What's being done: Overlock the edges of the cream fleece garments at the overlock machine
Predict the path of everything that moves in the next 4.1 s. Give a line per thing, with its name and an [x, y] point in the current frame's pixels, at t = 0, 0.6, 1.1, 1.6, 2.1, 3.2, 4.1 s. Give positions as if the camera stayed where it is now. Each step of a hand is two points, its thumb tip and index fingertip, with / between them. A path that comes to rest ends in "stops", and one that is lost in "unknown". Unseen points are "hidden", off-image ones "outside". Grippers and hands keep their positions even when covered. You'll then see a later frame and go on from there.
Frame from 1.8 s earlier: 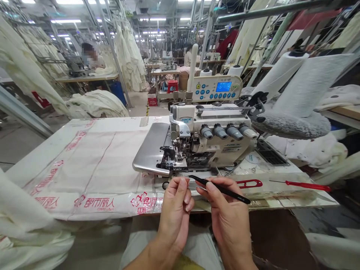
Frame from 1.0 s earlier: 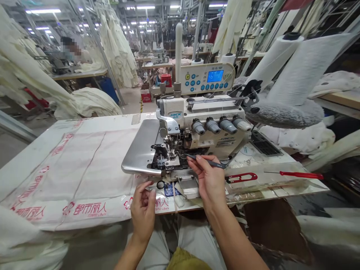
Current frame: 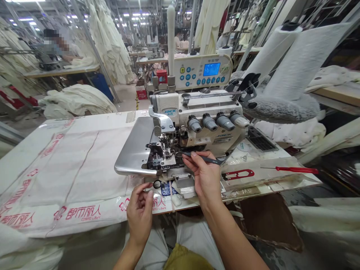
black tweezers: [200, 157] [201, 156] [201, 157] [203, 158] [202, 158] [192, 167] [189, 162]
left hand: [151, 192]/[147, 185] [151, 192]/[148, 186] [152, 193]/[149, 186] [152, 193]/[149, 186] [153, 194]/[151, 189] [154, 196]/[157, 194] [155, 198]/[159, 196]
right hand: [192, 152]/[200, 155] [192, 152]/[198, 154] [193, 151]/[200, 155] [193, 152]/[198, 156] [191, 153]/[196, 156] [183, 161]/[183, 162] [181, 159]/[179, 161]

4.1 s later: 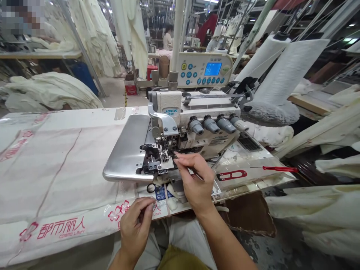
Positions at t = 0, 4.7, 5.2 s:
black tweezers: [189, 166] hidden [215, 184]
left hand: [150, 205]/[154, 202] [125, 127]/[140, 129] [113, 147]/[142, 146]

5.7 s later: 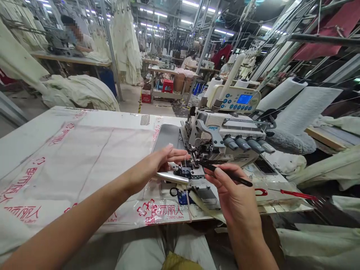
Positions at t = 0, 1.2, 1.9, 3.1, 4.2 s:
black tweezers: [225, 173] [202, 167] [200, 171] [202, 171] [204, 172]
left hand: [173, 145]/[189, 153] [166, 141]/[171, 138] [165, 142]/[169, 143] stops
right hand: [216, 170]/[223, 168] [193, 160]/[197, 162] [192, 164]/[193, 166] [193, 166]/[194, 167] [194, 167]/[196, 166]

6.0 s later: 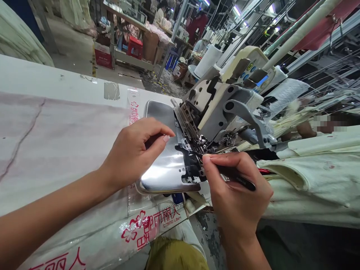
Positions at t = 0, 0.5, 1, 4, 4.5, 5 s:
black tweezers: [227, 171] [223, 170] [224, 171] [272, 185] [241, 181] [217, 178]
left hand: [166, 137]/[172, 138] [166, 136]/[172, 138] [165, 136]/[172, 138] [186, 154]/[186, 146] [185, 152]/[186, 148] [187, 144]/[185, 134]
right hand: [208, 161]/[212, 165] [207, 161]/[209, 166] [207, 163]/[211, 165] [318, 189]/[271, 188] [218, 173]/[221, 172] [207, 168]/[201, 171]

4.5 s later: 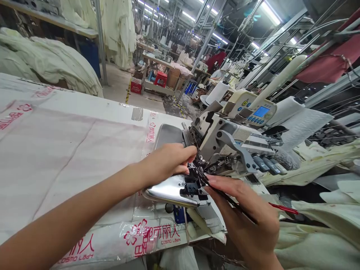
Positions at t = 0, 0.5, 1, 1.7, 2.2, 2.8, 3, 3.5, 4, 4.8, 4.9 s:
black tweezers: [228, 199] [210, 195] [230, 207] [244, 202] [298, 228] [274, 212] [273, 214] [260, 207] [238, 198] [234, 196] [234, 196]
white sewing thread: hidden hidden [199, 167] [218, 195] [254, 215] [239, 205] [237, 207] [246, 213] [225, 194] [214, 188] [213, 187]
left hand: [186, 168]/[186, 165] [187, 161]/[186, 152] [191, 158]/[191, 160] [197, 195]/[199, 202] [238, 215]/[240, 206] [233, 208]/[225, 210] [233, 206]/[212, 188] [244, 228]/[250, 217] [212, 183]/[213, 181] [196, 166]/[191, 169] [197, 165]/[192, 166]
right hand: [211, 190]/[209, 187] [202, 184]/[197, 186] [217, 196]/[211, 188] [235, 196]/[236, 194] [287, 227]/[294, 233] [274, 212]/[265, 206] [270, 213]/[262, 206] [254, 204]/[237, 204] [228, 199]/[220, 202] [224, 197]/[214, 198] [224, 197]/[214, 198]

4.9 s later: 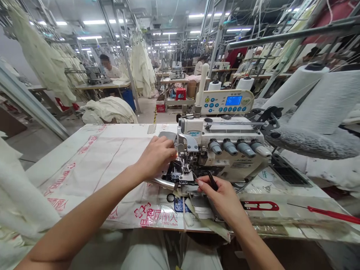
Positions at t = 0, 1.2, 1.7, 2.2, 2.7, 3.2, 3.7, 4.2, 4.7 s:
black tweezers: [213, 181] [210, 183] outside [220, 236] [225, 208] [232, 206] [262, 219] [237, 202] [234, 200]
white sewing thread: [192, 174] [190, 176] [267, 234] [201, 220] [201, 204] [207, 206] [204, 195] [205, 194] [205, 192]
left hand: [176, 157]/[175, 159] [174, 170]/[171, 172] [242, 229]/[250, 216] [200, 188]/[197, 198] [204, 197]/[196, 174] [208, 211]/[207, 220] [196, 188]/[196, 195] [201, 194]/[202, 202] [199, 192]/[201, 200]
right hand: [199, 181]/[197, 185] [199, 181]/[197, 186] [296, 263]/outside [204, 232]/[202, 243] [200, 202]/[193, 197] [208, 198]/[222, 217] [276, 197]/[242, 197] [224, 196]/[230, 195] [225, 193]/[229, 194]

